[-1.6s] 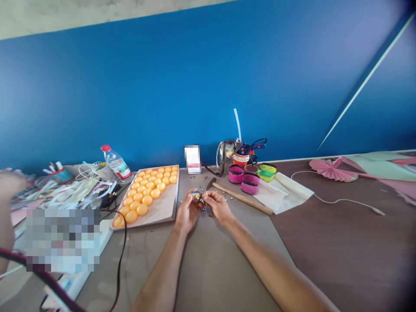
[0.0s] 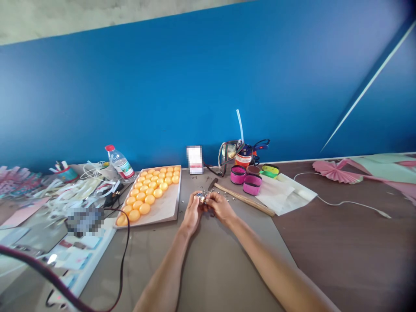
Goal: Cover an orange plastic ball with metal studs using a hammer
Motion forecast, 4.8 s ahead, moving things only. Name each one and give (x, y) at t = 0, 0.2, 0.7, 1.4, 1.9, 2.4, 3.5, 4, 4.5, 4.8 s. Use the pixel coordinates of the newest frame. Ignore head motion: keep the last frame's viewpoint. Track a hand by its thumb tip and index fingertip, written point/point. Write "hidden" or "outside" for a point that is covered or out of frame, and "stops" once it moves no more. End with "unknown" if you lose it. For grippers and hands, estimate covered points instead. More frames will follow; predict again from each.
right hand: (205, 199)/(208, 200) (205, 199)/(208, 201) (212, 200)/(210, 196) (215, 200)/(209, 198) (213, 198)/(208, 198) (208, 196)/(209, 194) (205, 198)/(206, 201) (205, 200)/(208, 202) (204, 200)/(208, 202) (211, 197)/(209, 196)

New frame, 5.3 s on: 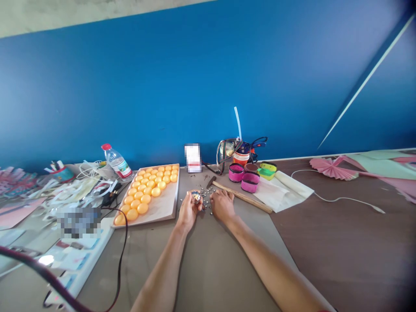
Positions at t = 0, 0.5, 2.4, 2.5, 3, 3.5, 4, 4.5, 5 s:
orange ball covered with metal studs: (196, 198) (196, 197) (199, 200) (200, 199) (200, 201) (197, 198) (196, 199) (190, 196) (188, 197)
hammer with wooden handle: (240, 196) (240, 196) (240, 196) (240, 196) (240, 196) (240, 196) (240, 196) (222, 189) (218, 194)
left hand: (191, 192)/(199, 194) (191, 190)/(199, 194) (196, 195)/(201, 197) (197, 195)/(202, 197) (197, 196)/(203, 199) (191, 192)/(200, 194) (191, 192)/(200, 193) (185, 191)/(194, 193) (182, 190)/(189, 198)
right hand: (214, 200)/(212, 201) (208, 195)/(205, 195) (203, 198)/(205, 200) (203, 199)/(206, 201) (203, 200)/(205, 200) (218, 187)/(218, 188) (231, 192)/(226, 187) (220, 191)/(214, 186) (216, 195)/(210, 192)

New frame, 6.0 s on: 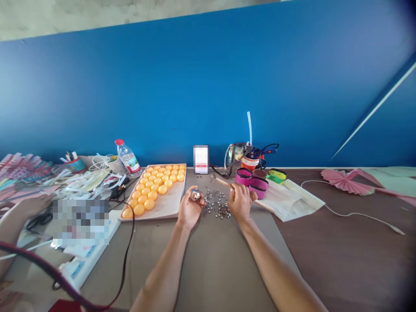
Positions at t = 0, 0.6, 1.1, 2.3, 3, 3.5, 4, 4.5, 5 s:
hammer with wooden handle: (234, 187) (248, 197) stops
right hand: (234, 190)/(231, 186) (237, 194)/(233, 191) (236, 196)/(233, 193) (221, 197)/(218, 195) (216, 202)/(213, 198) (215, 203)/(212, 199) (217, 203)/(214, 204) (215, 201)/(214, 200) (212, 196)/(213, 196)

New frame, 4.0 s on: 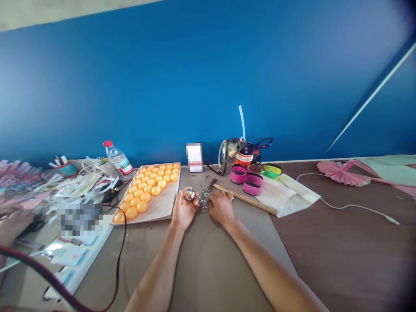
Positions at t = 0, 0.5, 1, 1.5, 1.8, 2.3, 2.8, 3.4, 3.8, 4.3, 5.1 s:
orange ball covered with metal studs: (189, 195) (191, 195) (192, 195) (197, 196) (197, 196) (198, 197) (198, 198) (194, 195) stops
left hand: (183, 190)/(191, 189) (187, 190)/(193, 190) (188, 192)/(193, 190) (194, 194)/(197, 191) (195, 194)/(198, 192) (196, 196)/(198, 193) (199, 197)/(199, 194) (190, 191)/(195, 191) stops
right hand: (212, 202)/(209, 203) (209, 200)/(208, 199) (205, 196)/(206, 196) (202, 198)/(203, 199) (202, 199)/(203, 200) (203, 199)/(204, 199) (202, 198)/(206, 201) (212, 198)/(208, 197) (212, 203)/(209, 204) (215, 200)/(213, 201) (215, 200)/(213, 199)

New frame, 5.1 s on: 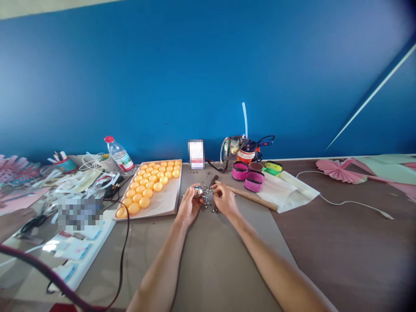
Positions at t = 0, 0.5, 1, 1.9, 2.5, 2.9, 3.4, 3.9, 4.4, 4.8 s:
left hand: (194, 188)/(199, 186) (195, 188)/(200, 186) (198, 189)/(201, 187) (202, 192)/(202, 188) (191, 186)/(199, 186) (194, 188)/(199, 188) (192, 186)/(199, 188) (192, 187)/(198, 188) (191, 186)/(198, 188) (196, 188)/(203, 189)
right hand: (216, 196)/(215, 195) (208, 192)/(208, 193) (206, 195)/(206, 197) (205, 195)/(208, 197) (212, 196)/(210, 192) (213, 199)/(210, 199) (213, 196)/(209, 197) (210, 199)/(208, 201) (210, 200)/(207, 202) (207, 193)/(207, 196)

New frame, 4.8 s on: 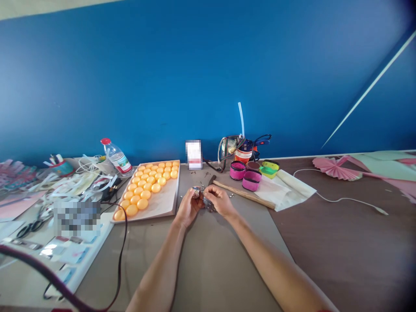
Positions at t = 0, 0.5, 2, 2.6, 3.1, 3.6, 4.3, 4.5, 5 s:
orange ball covered with metal studs: (196, 192) (199, 193) (199, 194) (199, 195) (197, 193) (196, 191) (189, 191) stops
hammer with wooden handle: (241, 192) (241, 192) (241, 192) (241, 192) (241, 192) (241, 193) (221, 189) stops
left hand: (194, 189)/(201, 189) (197, 190)/(202, 191) (198, 192)/(201, 192) (200, 193)/(202, 192) (192, 189)/(200, 188) (192, 189)/(198, 186) (184, 186)/(193, 188) (184, 186)/(192, 190) (182, 186)/(189, 193)
right hand: (204, 193)/(205, 196) (202, 193)/(204, 197) (202, 195)/(205, 199) (203, 195)/(207, 199) (222, 186)/(220, 185) (232, 189)/(228, 184) (218, 190)/(213, 186) stops

